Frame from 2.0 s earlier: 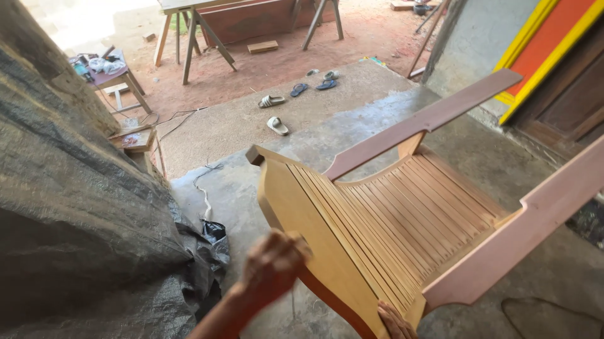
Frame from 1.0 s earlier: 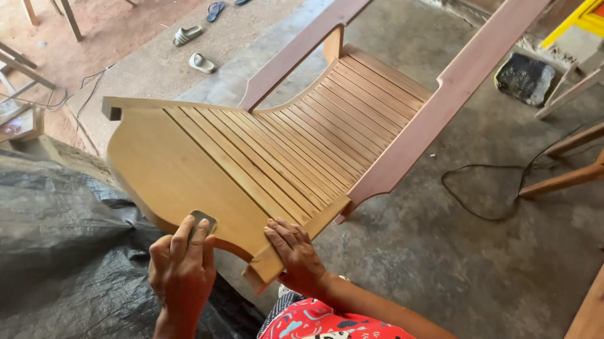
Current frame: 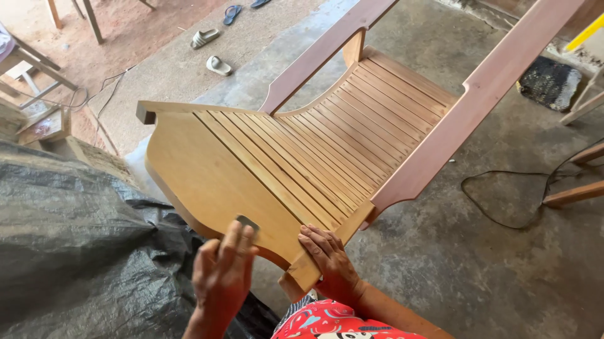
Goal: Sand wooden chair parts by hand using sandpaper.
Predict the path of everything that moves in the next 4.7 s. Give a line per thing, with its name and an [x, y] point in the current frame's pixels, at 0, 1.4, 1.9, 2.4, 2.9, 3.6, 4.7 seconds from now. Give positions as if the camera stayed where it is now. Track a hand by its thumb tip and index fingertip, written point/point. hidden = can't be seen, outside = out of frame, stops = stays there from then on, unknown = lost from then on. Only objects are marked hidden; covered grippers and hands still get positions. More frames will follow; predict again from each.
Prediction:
small folded piece of gray sandpaper: [245, 227] [223, 175] [243, 179] [211, 163] [256, 212] [300, 270] [540, 311]
left hand: [245, 239]/[236, 221] [228, 202]/[227, 178] [240, 200]/[248, 184] [209, 188]/[205, 162] [260, 213]/[259, 213] [294, 278]/[289, 262] [458, 262]/[449, 234]
right hand: [305, 268]/[303, 234] [305, 255]/[316, 228] [309, 250]/[324, 226] [306, 257]/[318, 225] [309, 255]/[320, 225] [332, 282]/[325, 243] [560, 313]/[521, 298]

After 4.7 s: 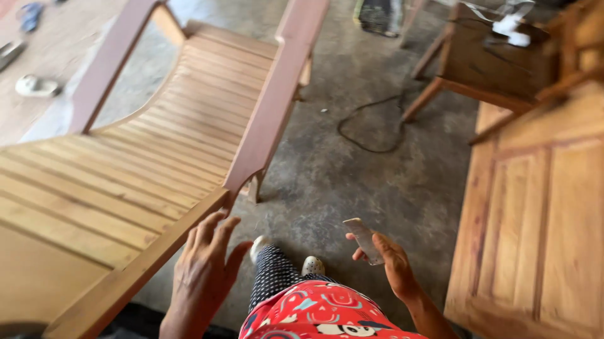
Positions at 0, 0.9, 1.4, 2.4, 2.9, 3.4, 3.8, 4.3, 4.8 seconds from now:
small folded piece of gray sandpaper: [363, 240] [266, 127] [258, 93] [195, 170] [203, 169] [211, 168] [218, 156] [186, 181] [161, 207]
left hand: [247, 242]/[233, 217] [95, 232]/[60, 240] [85, 243]/[83, 261] [89, 218]/[57, 239] [86, 221]/[58, 241] [88, 223]/[58, 244] [86, 224]/[57, 245] [77, 225]/[56, 249] [45, 250]/[57, 252]
right hand: [374, 236]/[353, 233] [279, 132]/[266, 121] [272, 104]/[262, 97] [211, 170]/[196, 162] [221, 170]/[205, 162] [225, 170]/[212, 161] [227, 163]/[219, 156] [206, 189]/[188, 180] [191, 208]/[162, 209]

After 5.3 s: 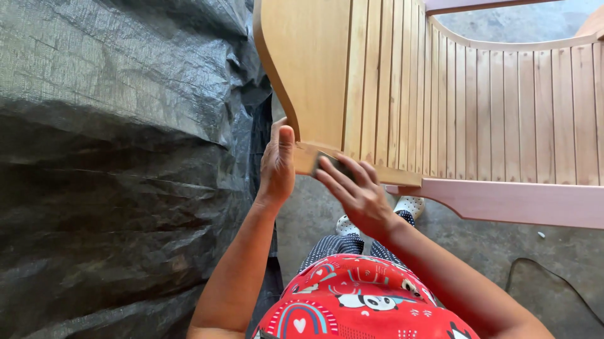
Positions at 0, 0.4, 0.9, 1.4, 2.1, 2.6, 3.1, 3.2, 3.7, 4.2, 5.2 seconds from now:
small folded piece of gray sandpaper: [327, 164] [339, 176] [381, 172] [402, 171] [420, 172] [410, 172] [401, 173] [416, 175] [418, 176] [413, 170] [371, 163]
left hand: [285, 130]/[293, 117] [275, 134]/[294, 117] [285, 132]/[294, 117] [299, 129]/[301, 114] [304, 124]/[303, 113] [309, 121]/[306, 112] [314, 122]/[307, 112] [314, 122]/[307, 112] [317, 123]/[308, 112] [317, 119]/[307, 110] [297, 122]/[300, 110]
right hand: [339, 190]/[322, 169] [347, 197]/[333, 178] [376, 194]/[372, 176] [399, 187]/[400, 173] [412, 180]/[415, 171] [409, 184]/[413, 173] [403, 188]/[407, 174] [409, 187]/[413, 174] [408, 187]/[412, 175] [402, 184]/[407, 169] [373, 185]/[362, 165]

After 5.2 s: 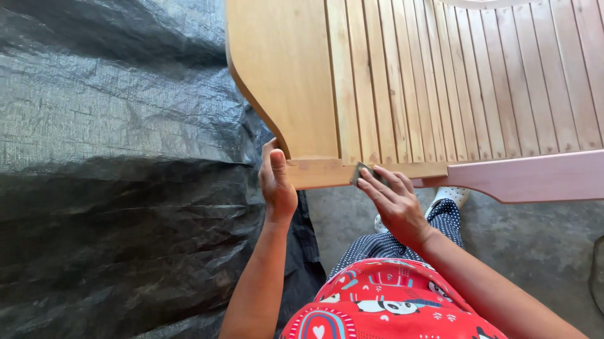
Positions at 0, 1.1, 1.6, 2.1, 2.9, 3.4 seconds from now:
small folded piece of gray sandpaper: [363, 174] [291, 160] [294, 179] [344, 173] [422, 173] [441, 171]
left hand: [273, 153]/[284, 137] [254, 159]/[286, 134] [250, 162]/[286, 135] [260, 163]/[289, 137] [278, 156]/[294, 137] [278, 154]/[293, 135]
right hand: [370, 195]/[353, 178] [309, 186]/[291, 168] [313, 197]/[293, 181] [359, 194]/[346, 176] [418, 194]/[421, 179] [433, 186]/[435, 173]

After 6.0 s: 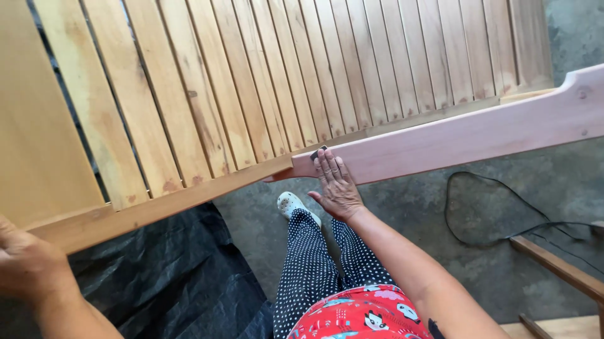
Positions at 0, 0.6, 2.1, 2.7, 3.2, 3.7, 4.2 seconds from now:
small folded piece of gray sandpaper: [319, 153] [401, 127] [314, 169] [252, 181] [253, 181] [249, 184] [382, 141]
right hand: [312, 190]/[322, 154] [373, 159]/[402, 130] [340, 188]/[313, 177] [278, 187]/[255, 179] [279, 190]/[257, 180] [272, 196]/[253, 183] [379, 167]/[376, 143]

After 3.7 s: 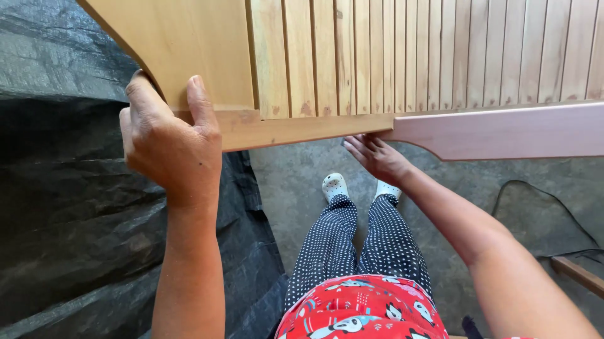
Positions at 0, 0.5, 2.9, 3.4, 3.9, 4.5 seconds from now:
small folded piece of gray sandpaper: [346, 142] [506, 124] [531, 145] [474, 165] outside outside
right hand: [366, 160]/[351, 142] [492, 151]/[498, 124] [486, 165]/[532, 144] [445, 190]/[485, 166] [599, 176]/outside outside

